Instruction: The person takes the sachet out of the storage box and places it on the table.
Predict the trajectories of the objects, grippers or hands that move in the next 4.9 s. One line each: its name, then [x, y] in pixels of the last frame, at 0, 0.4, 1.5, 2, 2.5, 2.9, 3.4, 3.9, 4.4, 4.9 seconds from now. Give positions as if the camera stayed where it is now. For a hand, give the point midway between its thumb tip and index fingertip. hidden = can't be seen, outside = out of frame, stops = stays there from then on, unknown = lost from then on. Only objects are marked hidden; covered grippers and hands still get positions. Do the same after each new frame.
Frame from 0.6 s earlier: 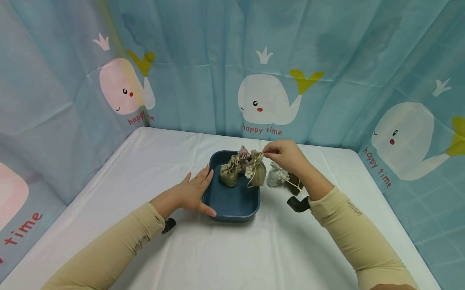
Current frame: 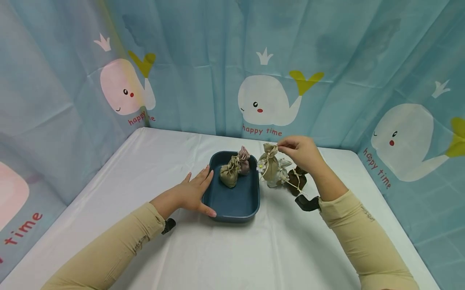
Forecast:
tan sachet with daisy: [269, 164] [283, 161] [315, 156] [323, 157] [325, 160] [325, 165] [323, 170] [319, 176] stops
right hand: [273, 148] [290, 144] [324, 137] [333, 139] [336, 143] [336, 149] [333, 156] [328, 161] [325, 164] [325, 164]

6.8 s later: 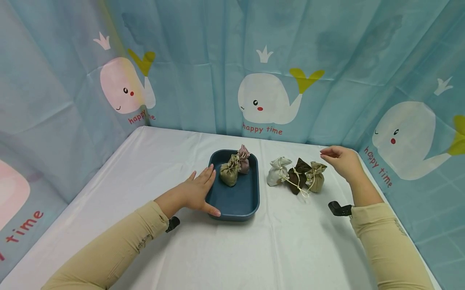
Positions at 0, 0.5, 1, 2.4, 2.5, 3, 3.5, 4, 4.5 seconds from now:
right hand: [318, 154] [301, 148] [284, 144] [235, 152] [233, 153] [230, 154] [228, 156] [228, 163] [228, 162]

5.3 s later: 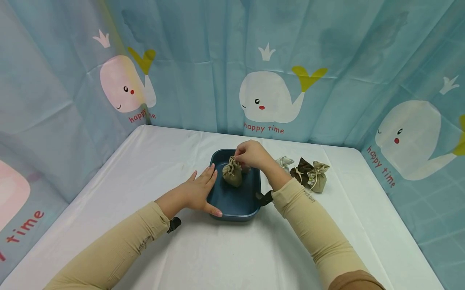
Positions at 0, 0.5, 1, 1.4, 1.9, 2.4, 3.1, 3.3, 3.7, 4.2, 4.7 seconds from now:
olive khaki sachet: [232, 173] [234, 172] [241, 168] [253, 169] [271, 171] [278, 174] [280, 186] stops
right hand: [230, 160] [234, 157] [243, 153] [256, 152] [274, 154] [283, 159] [283, 175] [283, 177] [285, 177] [290, 173] [290, 173]

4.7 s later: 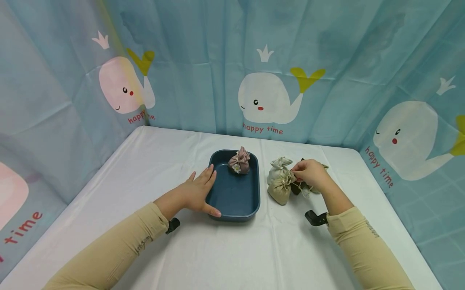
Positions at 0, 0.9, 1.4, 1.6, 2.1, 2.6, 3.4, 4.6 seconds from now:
right hand: [288, 174] [289, 165] [277, 154] [270, 152] [252, 152] [245, 154] [240, 158] [241, 154]

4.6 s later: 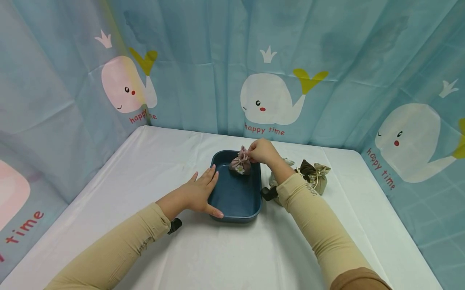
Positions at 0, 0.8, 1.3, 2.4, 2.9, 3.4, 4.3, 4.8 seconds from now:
pink sachet with daisy: [242, 163] [247, 162] [256, 158] [283, 157] [305, 165] [311, 176] [309, 188] [304, 195]
right hand: [243, 155] [249, 150] [259, 145] [291, 142] [313, 150] [319, 162] [315, 176] [311, 183]

